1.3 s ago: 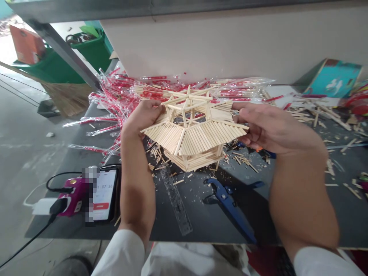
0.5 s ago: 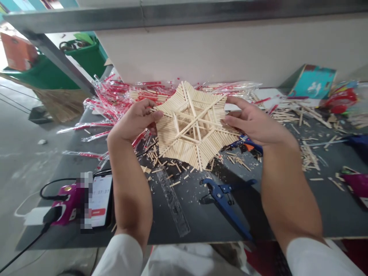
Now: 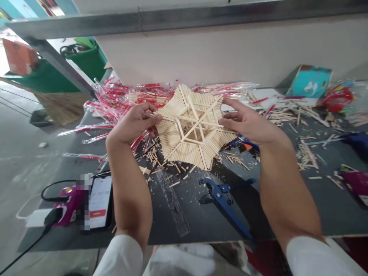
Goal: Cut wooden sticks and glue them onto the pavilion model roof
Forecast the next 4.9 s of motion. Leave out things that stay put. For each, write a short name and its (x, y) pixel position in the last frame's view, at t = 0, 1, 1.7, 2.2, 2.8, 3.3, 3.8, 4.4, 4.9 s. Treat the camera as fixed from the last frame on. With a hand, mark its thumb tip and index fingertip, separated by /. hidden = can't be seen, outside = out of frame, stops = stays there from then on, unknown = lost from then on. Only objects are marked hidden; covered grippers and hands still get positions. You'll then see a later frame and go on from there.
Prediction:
wooden stick pavilion model: (193, 126) (191, 131) (192, 133) (189, 140) stops
clear plastic stencil ruler: (173, 202) (173, 202) (165, 199) (212, 166) (216, 163) (219, 164) (218, 162) (216, 164) (225, 166)
left hand: (161, 118)/(155, 117) (161, 121)/(158, 125) (162, 126)/(158, 128) (175, 121)/(184, 117) (195, 120)/(206, 121) (182, 122)/(205, 123) (186, 119)/(204, 122) (181, 121)/(204, 121) (178, 126)/(175, 118)
right hand: (219, 123)/(217, 101) (189, 200)/(194, 197) (181, 218)/(185, 218) (215, 165)/(208, 145) (216, 175)/(217, 149) (209, 173)/(210, 165) (209, 168)/(211, 168) (200, 168)/(212, 159) (205, 157)/(211, 140)

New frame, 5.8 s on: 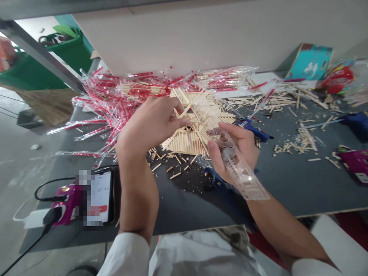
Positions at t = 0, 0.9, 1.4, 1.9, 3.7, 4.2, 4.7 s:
left hand: (191, 122)/(183, 119) (189, 118)/(188, 103) (188, 120)/(189, 105) (189, 120)/(192, 110) stops

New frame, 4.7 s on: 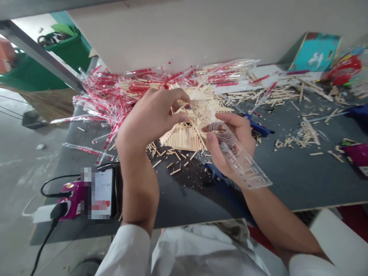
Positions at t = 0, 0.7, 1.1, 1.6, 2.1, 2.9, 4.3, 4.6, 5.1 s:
clear plastic stencil ruler: (229, 144) (268, 198) (192, 199) (166, 210) (180, 254) (168, 219) (190, 194) (192, 193) (194, 187)
thin wooden stick: hidden hidden hidden hidden hidden hidden (212, 190) (206, 178) (199, 179)
left hand: (187, 116)/(189, 104) (190, 152)/(185, 152) (183, 168)/(180, 167) (193, 184)/(191, 175) (198, 226)/(189, 226) (190, 184)/(182, 176) (197, 160)/(189, 162) (197, 159)/(190, 162) (194, 157)/(190, 161)

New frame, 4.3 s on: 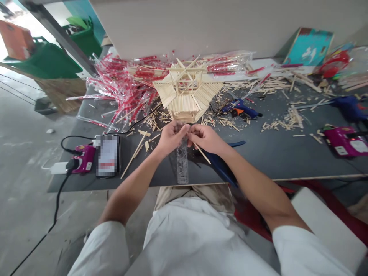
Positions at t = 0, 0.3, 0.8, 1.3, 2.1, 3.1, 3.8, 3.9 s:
clear plastic stencil ruler: (182, 156) (184, 155) (186, 150) (187, 149) (188, 151) (186, 146) stops
thin wooden stick: (201, 151) (197, 143) (191, 142) (191, 140) (190, 139) (188, 137) (187, 133) (187, 133)
left hand: (189, 125)/(183, 131) (190, 124)/(185, 131) (187, 122)/(185, 129) (187, 122)/(186, 130) (188, 124)/(187, 131) (182, 118)/(180, 126) (185, 120)/(183, 128) (185, 120)/(183, 129)
right hand: (185, 137)/(190, 139) (189, 129)/(192, 132) (185, 134)/(189, 138) (186, 130)/(191, 136) (187, 130)/(191, 139) (184, 135)/(188, 138) stops

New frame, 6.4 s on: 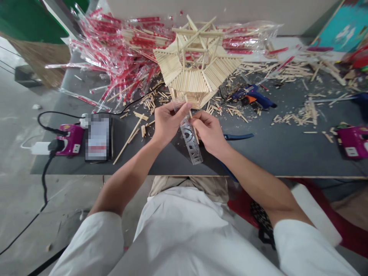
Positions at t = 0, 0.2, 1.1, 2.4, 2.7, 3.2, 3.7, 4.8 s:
clear plastic stencil ruler: (189, 134) (189, 134) (190, 135) (192, 133) (189, 137) (187, 140) (189, 143) (189, 143)
blue-handled cutter: (228, 157) (228, 157) (228, 157) (228, 157) (228, 157) (228, 157) (228, 157) (217, 148)
thin wooden stick: (193, 123) (193, 123) (192, 116) (192, 114) (195, 108) (201, 118) (198, 119) (215, 117)
left hand: (192, 103)/(187, 115) (192, 103)/(187, 115) (193, 104)/(188, 114) (192, 104)/(189, 116) (189, 103)/(186, 106) (191, 119)/(191, 117) (191, 123)/(189, 125) (195, 124)/(197, 121)
right hand: (191, 120)/(194, 125) (191, 121)/(193, 125) (194, 121)/(196, 127) (194, 120)/(198, 126) (198, 117)/(200, 122) (202, 120)/(204, 123) (200, 126)/(203, 128) (219, 167)/(227, 136)

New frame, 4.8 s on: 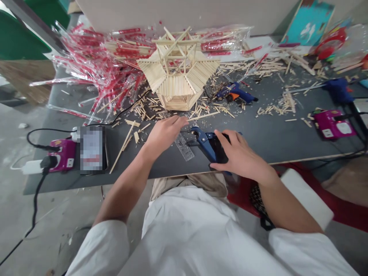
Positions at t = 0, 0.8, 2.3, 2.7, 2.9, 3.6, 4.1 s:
blue-handled cutter: (208, 146) (205, 138) (198, 135) (197, 135) (197, 133) (203, 144) (213, 141)
thin wooden stick: (202, 117) (202, 109) (204, 113) (203, 112) (202, 112) hidden hidden
left hand: (185, 125)/(187, 122) (184, 122)/(184, 116) (188, 125)/(185, 122) (187, 125)/(185, 122) (187, 125)/(184, 123) (171, 128)/(173, 124) (158, 64)/(170, 61)
right hand: (213, 163)/(217, 133) (211, 146)/(205, 139) (205, 147)/(200, 137) (202, 146)/(199, 143) (201, 143)/(201, 150) (206, 153)/(214, 155) (219, 131)/(226, 118)

